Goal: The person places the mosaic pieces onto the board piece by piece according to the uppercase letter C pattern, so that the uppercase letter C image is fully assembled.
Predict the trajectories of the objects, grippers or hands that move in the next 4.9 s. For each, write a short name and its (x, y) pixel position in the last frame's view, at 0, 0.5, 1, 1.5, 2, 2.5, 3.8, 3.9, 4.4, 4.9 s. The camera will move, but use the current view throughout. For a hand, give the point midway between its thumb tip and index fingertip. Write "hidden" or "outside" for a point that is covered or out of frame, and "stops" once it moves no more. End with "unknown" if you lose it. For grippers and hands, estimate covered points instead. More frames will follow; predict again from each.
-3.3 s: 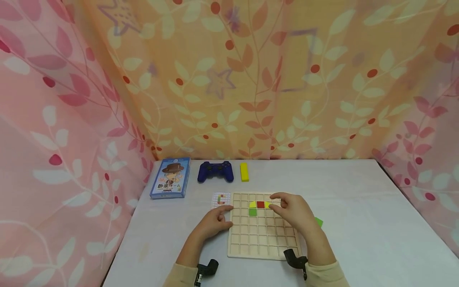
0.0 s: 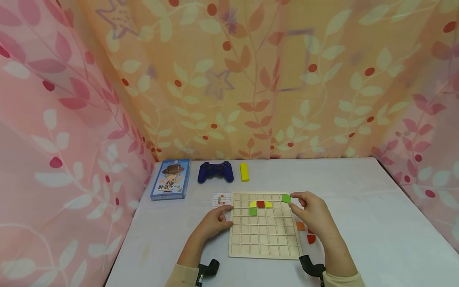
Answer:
green square tile: (286, 199) (267, 205) (255, 216) (254, 221) stops
red quarter-circle tile: (311, 231) (311, 231) (311, 231) (311, 231) (311, 231) (311, 231) (311, 227) (311, 226) (310, 217) (309, 218)
right hand: (290, 203) (270, 208) (258, 219) (256, 223) (256, 223) (262, 217) (308, 230) (309, 230) (310, 221) (311, 222)

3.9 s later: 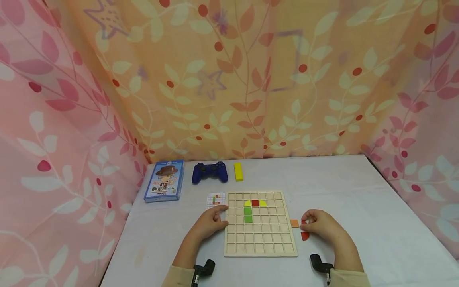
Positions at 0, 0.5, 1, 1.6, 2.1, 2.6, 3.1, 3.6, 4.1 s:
red quarter-circle tile: (305, 223) (304, 214) (303, 216) (298, 214) (301, 213) (303, 211) (302, 212) (302, 212) (301, 204)
right hand: (302, 227) (303, 218) (304, 219) (298, 218) (299, 218) (305, 214) (306, 216) (307, 216) (306, 209)

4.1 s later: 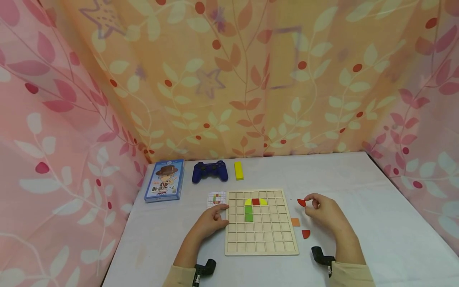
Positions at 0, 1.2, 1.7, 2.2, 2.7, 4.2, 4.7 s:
red quarter-circle tile: (302, 203) (266, 207) (254, 218) (251, 227) stops
right hand: (306, 207) (269, 211) (257, 222) (254, 229) (253, 229) (283, 208) (298, 212)

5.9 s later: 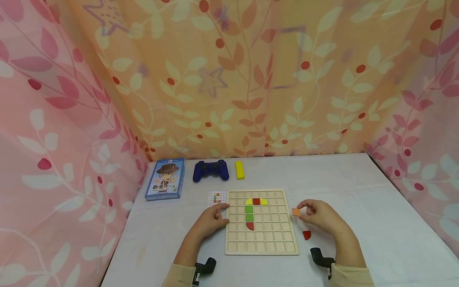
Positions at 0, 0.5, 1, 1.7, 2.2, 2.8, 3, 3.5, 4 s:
orange square tile: (296, 212) (281, 210) (264, 219) (260, 226) stops
right hand: (298, 215) (283, 214) (265, 223) (261, 229) (261, 229) (262, 219) (270, 215) (296, 215) (307, 234)

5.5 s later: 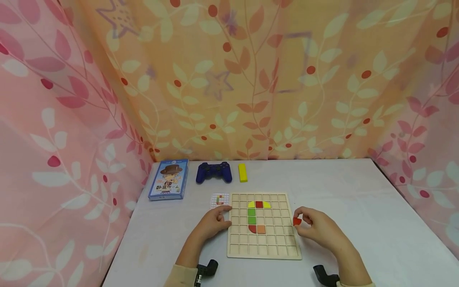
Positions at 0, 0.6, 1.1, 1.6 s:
red quarter-circle tile: (297, 222) (273, 221) (270, 228) (269, 229)
right hand: (295, 226) (272, 226) (268, 232) (268, 232)

